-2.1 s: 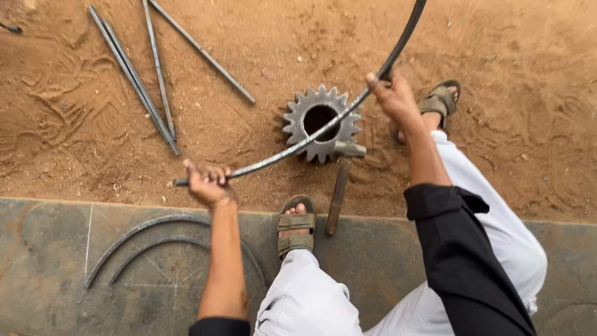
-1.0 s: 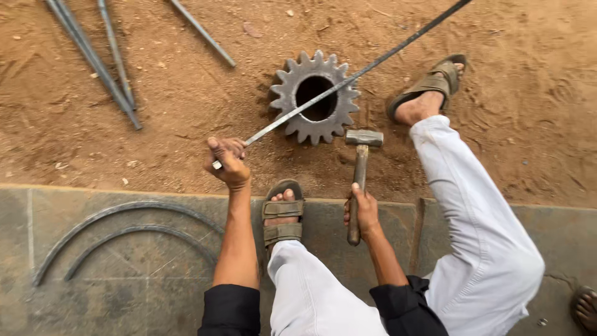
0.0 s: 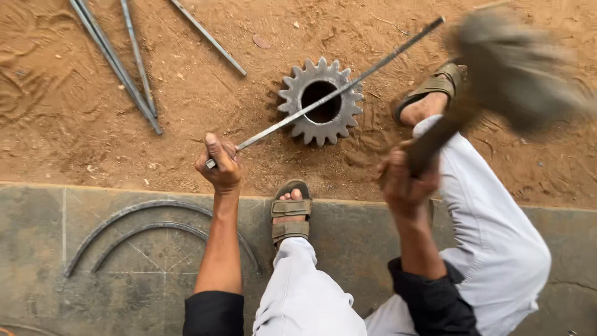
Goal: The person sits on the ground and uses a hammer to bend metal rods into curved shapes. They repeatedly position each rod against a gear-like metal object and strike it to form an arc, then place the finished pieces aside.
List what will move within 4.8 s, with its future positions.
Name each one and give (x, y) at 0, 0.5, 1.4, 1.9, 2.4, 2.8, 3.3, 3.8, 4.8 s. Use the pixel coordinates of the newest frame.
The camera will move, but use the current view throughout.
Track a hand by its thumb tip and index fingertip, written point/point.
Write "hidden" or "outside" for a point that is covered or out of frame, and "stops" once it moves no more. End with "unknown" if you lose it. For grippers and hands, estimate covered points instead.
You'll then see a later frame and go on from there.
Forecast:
curved square steel rod: (315, 105) (308, 109) (260, 129) (244, 134) (233, 134) (232, 132) (234, 135) (242, 142) (315, 107)
wooden-handled hammer: (466, 107) (366, 105) (563, 113) (394, 88) (350, 131) (458, 111) (390, 92) (354, 143) (341, 153)
left hand: (210, 140)/(232, 155) (201, 135)/(221, 151) (166, 101)/(181, 133) (158, 80)/(171, 119) (153, 57)/(166, 101) (172, 32)/(175, 79) (185, 17)/(180, 69) (164, 51)/(171, 98) (288, 195)/(281, 189)
right hand: (395, 156)/(402, 148) (348, 159)/(359, 159) (397, 134)/(413, 125) (359, 158)/(369, 155) (338, 168)/(346, 162) (370, 142)/(379, 141) (355, 148)/(364, 148) (341, 182)/(351, 176) (334, 196)/(341, 189)

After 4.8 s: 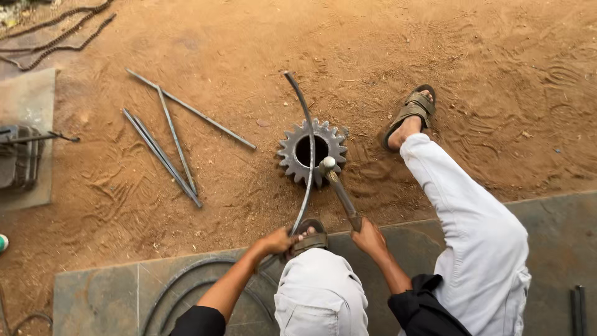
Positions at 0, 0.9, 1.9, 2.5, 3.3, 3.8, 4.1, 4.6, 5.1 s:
curved square steel rod: (312, 159) (310, 136) (326, 136) (324, 139) (321, 147) (321, 146) (331, 148) (331, 176) (327, 183)
wooden-handled hammer: (340, 189) (344, 190) (351, 194) (349, 188) (352, 191) (353, 190) (353, 191) (365, 182) (378, 161)
left hand: (307, 239)/(302, 236) (317, 167)/(324, 183) (330, 175)/(333, 192) (323, 174)/(313, 180) (325, 183)/(330, 202) (325, 184)/(330, 202) (325, 179)/(332, 202) (316, 202)/(307, 217) (313, 214)/(305, 229)
right hand: (352, 232)/(358, 225) (352, 230)/(358, 226) (354, 232)/(361, 230) (349, 224)/(355, 219) (352, 225)/(358, 222) (352, 225)/(358, 222) (349, 224)/(355, 225) (366, 210)/(367, 220) (354, 185)/(363, 186)

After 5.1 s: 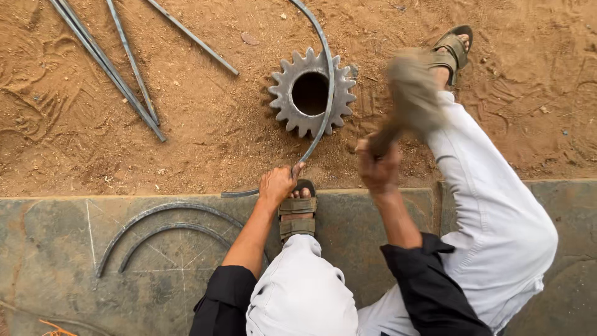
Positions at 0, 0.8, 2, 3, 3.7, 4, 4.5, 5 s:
curved square steel rod: (322, 129) (321, 152) (311, 186) (318, 97) (322, 99) (319, 97) (313, 97) (320, 136)
wooden-handled hammer: (396, 119) (374, 105) (341, 96) (352, 136) stops
left hand: (301, 163)/(289, 176) (292, 188)/(282, 200) (284, 211)/(271, 223) (309, 110)/(321, 133) (314, 115)/(326, 138) (312, 116)/(324, 139) (305, 121)/(316, 142) (300, 172)/(287, 188)
right hand: (362, 144)/(370, 146) (360, 151)/(368, 155) (340, 134)/(354, 138) (344, 167)/(357, 172) (345, 169)/(356, 175) (345, 170)/(355, 175) (345, 171)/(354, 178) (344, 169)/(349, 178)

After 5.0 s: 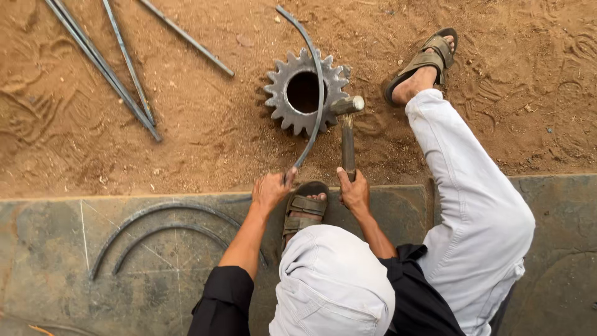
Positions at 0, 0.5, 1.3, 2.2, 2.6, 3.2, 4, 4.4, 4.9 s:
curved square steel rod: (314, 135) (318, 150) (310, 99) (320, 105) (318, 99) (268, 111) (261, 126) (253, 127) (248, 128)
wooden-handled hammer: (348, 135) (383, 112) (345, 134) (346, 136) (345, 136) (347, 135) (315, 86) (385, 47) (339, 63)
left hand: (295, 171)/(283, 188) (292, 187)/(280, 202) (303, 115)/(316, 138) (312, 125)/(322, 149) (308, 125)/(316, 150) (260, 147)/(271, 167) (257, 154)/(263, 172) (248, 158)/(260, 177) (243, 162)/(252, 184)
right hand: (339, 167)/(344, 177) (353, 147)/(363, 146) (340, 163)/(353, 169) (341, 166)/(352, 173) (340, 165)/(352, 172) (343, 168)/(353, 176) (319, 130)/(330, 131) (351, 121)/(354, 118) (334, 118)/(341, 123)

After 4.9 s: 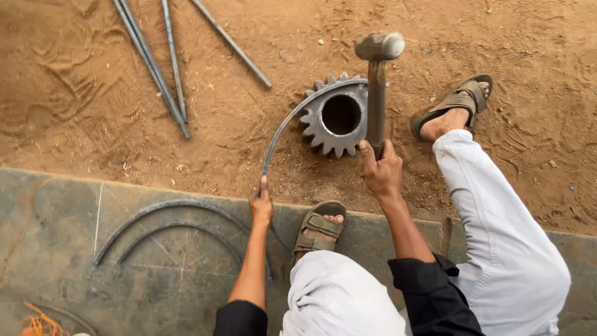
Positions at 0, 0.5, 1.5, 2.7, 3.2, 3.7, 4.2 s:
curved square steel rod: (274, 140) (269, 139) (354, 123) (355, 127) (361, 115) stops
wooden-handled hammer: (377, 93) (369, 146) (362, 163) stops
left hand: (264, 172)/(269, 195) (258, 171)/(265, 193) (347, 167)/(337, 180) (348, 168)/(341, 183) (356, 159)/(351, 171) (355, 164)/(350, 173) (355, 164)/(348, 176)
right hand: (364, 145)/(369, 151) (360, 180)/(368, 188) (352, 193)/(361, 204) stops

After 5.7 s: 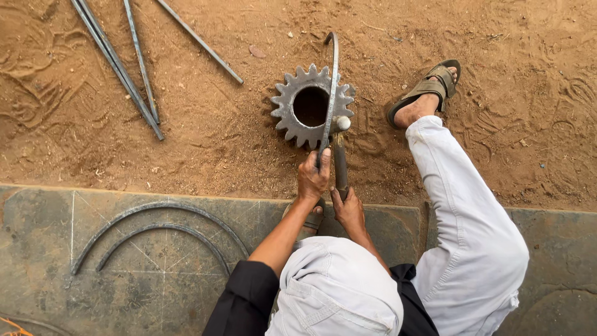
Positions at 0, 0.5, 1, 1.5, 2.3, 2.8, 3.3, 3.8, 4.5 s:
curved square steel rod: (331, 103) (250, 122) (247, 150) (245, 153) (225, 166) (220, 163) (213, 152) (214, 166) (214, 167)
wooden-handled hammer: (340, 157) (339, 155) (345, 120) (330, 104) (366, 64) (341, 86) (340, 163) (335, 239) (335, 239)
left hand: (326, 151)/(323, 164) (238, 163)/(246, 185) (239, 181)/(248, 198) (240, 183)/(248, 201) (223, 197)/(233, 213) (219, 199)/(229, 217) (209, 195)/(217, 212) (215, 195)/(224, 214) (214, 197)/(224, 216)
right hand: (332, 186)/(340, 195) (332, 187)/(341, 196) (341, 167)/(344, 172) (328, 140)/(334, 153) (343, 123)/(344, 123) (331, 135)/(340, 140) (334, 185)/(336, 198) outside outside

